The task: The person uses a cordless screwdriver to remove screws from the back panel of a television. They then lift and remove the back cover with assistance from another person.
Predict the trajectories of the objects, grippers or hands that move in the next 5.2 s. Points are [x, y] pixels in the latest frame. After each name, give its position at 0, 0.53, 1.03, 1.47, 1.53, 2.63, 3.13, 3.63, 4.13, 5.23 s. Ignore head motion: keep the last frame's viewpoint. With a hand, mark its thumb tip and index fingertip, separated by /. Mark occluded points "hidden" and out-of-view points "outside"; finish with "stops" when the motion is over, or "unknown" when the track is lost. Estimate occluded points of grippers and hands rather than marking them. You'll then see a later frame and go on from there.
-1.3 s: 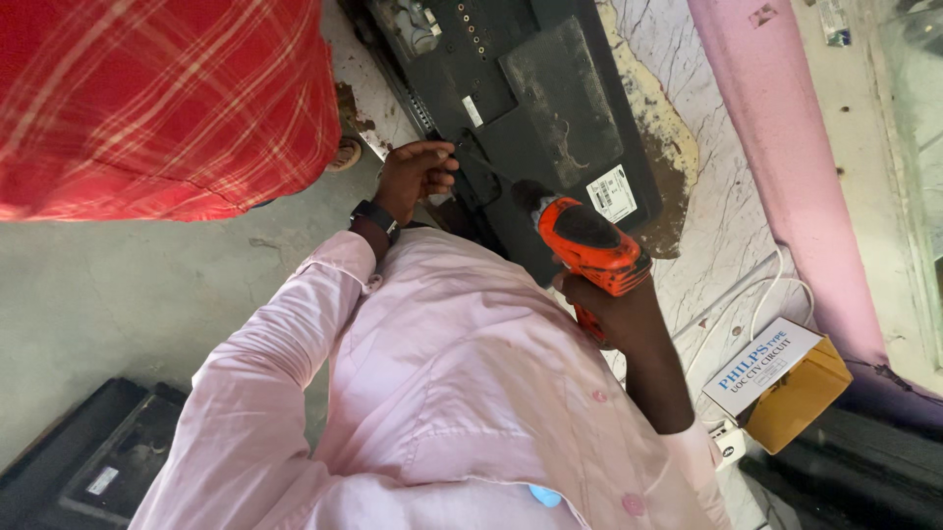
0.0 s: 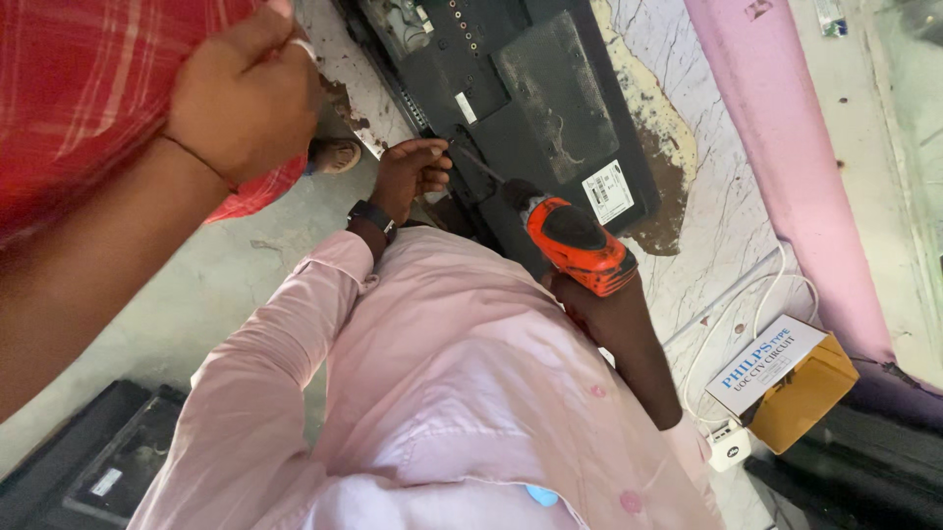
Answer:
orange cordless screwdriver: [575, 244] [562, 218] [569, 185] [576, 197] [587, 208] [691, 377] [630, 429] [639, 370] [629, 353] [646, 353]
right hand: [555, 284]/[559, 261] [556, 264]/[569, 243] [564, 231]/[571, 197] [566, 249]/[577, 211] [570, 257]/[580, 216] [660, 365]/[665, 356] [603, 414]/[602, 413] [600, 367]/[630, 374] [608, 363]/[637, 354] [501, 259]/[537, 224]

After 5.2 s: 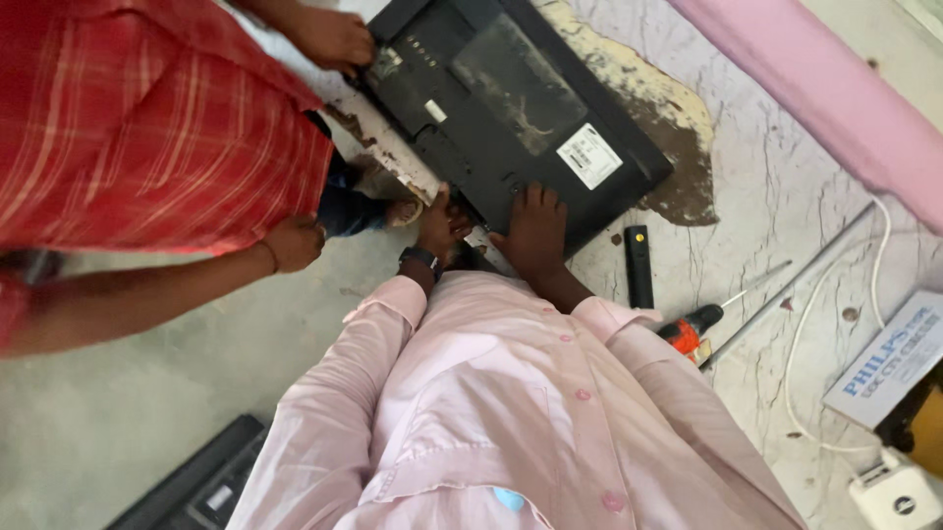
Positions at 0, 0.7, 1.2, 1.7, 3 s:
black flat-screen television: [508, 118] [504, 121] [505, 126] [500, 128] [503, 140]
left hand: [446, 168]/[461, 189] [449, 166]/[453, 180] [426, 154]/[433, 164] [418, 140]/[427, 154] [453, 194]/[473, 205]
right hand: [492, 237]/[519, 198] [496, 237]/[521, 203] [495, 243]/[518, 207] [492, 246]/[516, 208] [589, 229]/[581, 240]

